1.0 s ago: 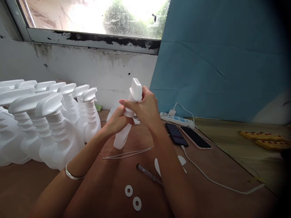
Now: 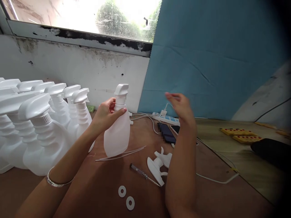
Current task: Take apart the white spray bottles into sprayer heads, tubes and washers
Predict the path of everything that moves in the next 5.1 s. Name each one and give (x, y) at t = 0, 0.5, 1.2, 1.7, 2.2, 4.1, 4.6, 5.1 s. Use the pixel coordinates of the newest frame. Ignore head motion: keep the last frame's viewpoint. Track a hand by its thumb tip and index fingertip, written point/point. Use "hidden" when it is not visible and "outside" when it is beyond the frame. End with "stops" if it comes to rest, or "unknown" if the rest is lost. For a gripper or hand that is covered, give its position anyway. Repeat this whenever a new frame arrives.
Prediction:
white plastic bottle body: (117, 133) (118, 132) (123, 127) (117, 125) (118, 125) (151, 115) (136, 111) (134, 112)
white trigger sprayer head: (121, 93) (123, 92) (122, 88) (121, 86) (120, 85) hidden hidden outside
left hand: (127, 110)/(125, 104) (128, 111)/(126, 103) (126, 113)/(116, 102) (128, 110)/(118, 98) (130, 110)/(124, 97) unknown
right hand: (167, 98)/(170, 99) (172, 120)/(183, 125) (117, 112)/(120, 103) (179, 124)/(180, 122) (179, 132)/(183, 129) (156, 107)/(160, 109) (143, 108)/(142, 108) (144, 101)/(142, 100)

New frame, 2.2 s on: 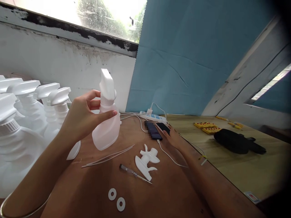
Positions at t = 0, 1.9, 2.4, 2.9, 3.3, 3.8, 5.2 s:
white plastic bottle body: (106, 130) (140, 114) (125, 110) (125, 114) stops
white trigger sprayer head: (107, 85) hidden hidden hidden (93, 96) (102, 104) (73, 92)
thin white dip tube: hidden hidden hidden (88, 81) hidden hidden (113, 133)
right hand: (163, 128)/(166, 126) (143, 107)/(147, 108) (131, 107)/(130, 108) (132, 101)/(130, 100) (122, 117)/(116, 113) (122, 118)/(121, 126) (112, 137)/(113, 142)

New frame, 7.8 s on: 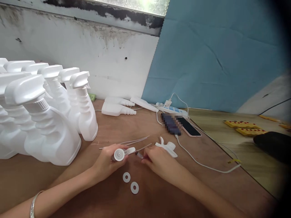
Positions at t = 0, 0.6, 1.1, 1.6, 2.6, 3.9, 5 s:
white trigger sprayer head: (121, 154) (119, 155) (120, 155) (118, 152) (119, 152) (122, 159) (122, 160)
white ring washer: (119, 154) (120, 156) (120, 157) (118, 152) (119, 153) (121, 160) (121, 162)
clear-handled screwdriver: (142, 157) (137, 154) (126, 172) (131, 161) (136, 141) (135, 153) (136, 145)
left hand: (128, 157)/(129, 152) (126, 156)/(128, 154) (126, 158)/(128, 155) (124, 154)/(125, 156) (125, 155)/(124, 158) (128, 162)/(129, 161) (126, 164)/(129, 162)
right hand: (146, 158)/(148, 159) (137, 158)/(139, 151) (125, 183)/(127, 195) (129, 163)/(126, 161) (134, 140)/(141, 138) (137, 154)/(139, 155) (138, 139)/(145, 139)

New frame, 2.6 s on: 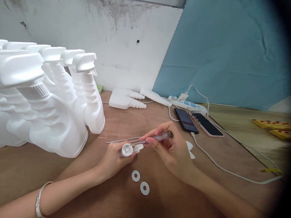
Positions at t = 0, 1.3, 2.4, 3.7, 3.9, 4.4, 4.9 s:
white trigger sprayer head: (128, 150) (132, 158) (132, 159) (141, 153) (139, 159) (163, 144) (180, 153)
white ring washer: (127, 150) (130, 157) (130, 159) (131, 175) (131, 178) stops
clear-handled screwdriver: (151, 140) (150, 155) (151, 144) (163, 184) (160, 187) (154, 191) (143, 187)
left hand: (135, 153)/(133, 156) (138, 161)/(139, 160) (136, 163)/(140, 161) (139, 165)/(145, 161) (135, 157)/(146, 153) (161, 147)/(159, 148) (173, 157)/(172, 148)
right hand: (150, 138)/(158, 136) (153, 156)/(158, 159) (155, 137)/(164, 139) (151, 160)/(147, 157) (150, 167)/(146, 157) (150, 176)/(149, 163) (154, 177)/(148, 175)

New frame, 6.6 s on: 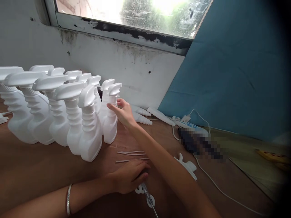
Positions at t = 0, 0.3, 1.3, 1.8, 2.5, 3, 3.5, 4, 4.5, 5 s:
white plastic bottle body: (134, 128) (144, 131) (164, 188) (183, 188) (138, 136) (160, 122) (160, 119) (160, 129) (157, 129) (157, 129)
white trigger sprayer head: (164, 99) (189, 104) (224, 170) (287, 190) outside outside (270, 168) (224, 179) (135, 190) (115, 174)
thin white dip tube: hidden hidden hidden hidden hidden (229, 204) outside outside (189, 190) (165, 164)
left hand: (148, 175)/(153, 172) (144, 177)/(151, 164) (153, 200)/(158, 182) (153, 159)/(164, 174) (137, 133)/(135, 132) (164, 120)/(154, 118) (159, 126)/(150, 112) (164, 129)/(158, 117) (146, 188)/(151, 181) (128, 170)/(130, 177)

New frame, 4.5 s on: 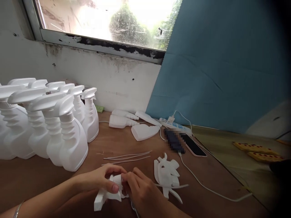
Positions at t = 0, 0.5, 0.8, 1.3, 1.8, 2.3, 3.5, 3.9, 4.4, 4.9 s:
clear-handled screwdriver: (133, 201) (133, 201) (133, 201) (133, 201) (133, 201) (134, 200) (136, 168) (133, 168) (139, 164) (136, 169)
white trigger sprayer head: (109, 191) (95, 180) (95, 183) (93, 183) (105, 199) (115, 178) (125, 167) (124, 166) (125, 168) (125, 168)
thin white dip tube: (166, 186) (147, 164) (148, 167) (122, 157) (136, 155) (127, 157) stops
left hand: (120, 187)/(129, 182) (109, 175)/(111, 181) (107, 177)/(111, 184) (104, 178)/(108, 185) (105, 201)/(117, 192) (113, 181)/(120, 174) (131, 174)/(132, 165) (130, 171)/(131, 162) (130, 174)/(132, 163) (130, 175)/(132, 166)
right hand: (130, 181)/(123, 186) (113, 177)/(113, 181) (116, 178)/(113, 186) (129, 152)/(134, 158) (114, 159)/(106, 150) (129, 181)/(133, 185) (141, 171)/(137, 170) (138, 173)/(137, 184) (140, 165)/(142, 171) (142, 170)/(144, 181)

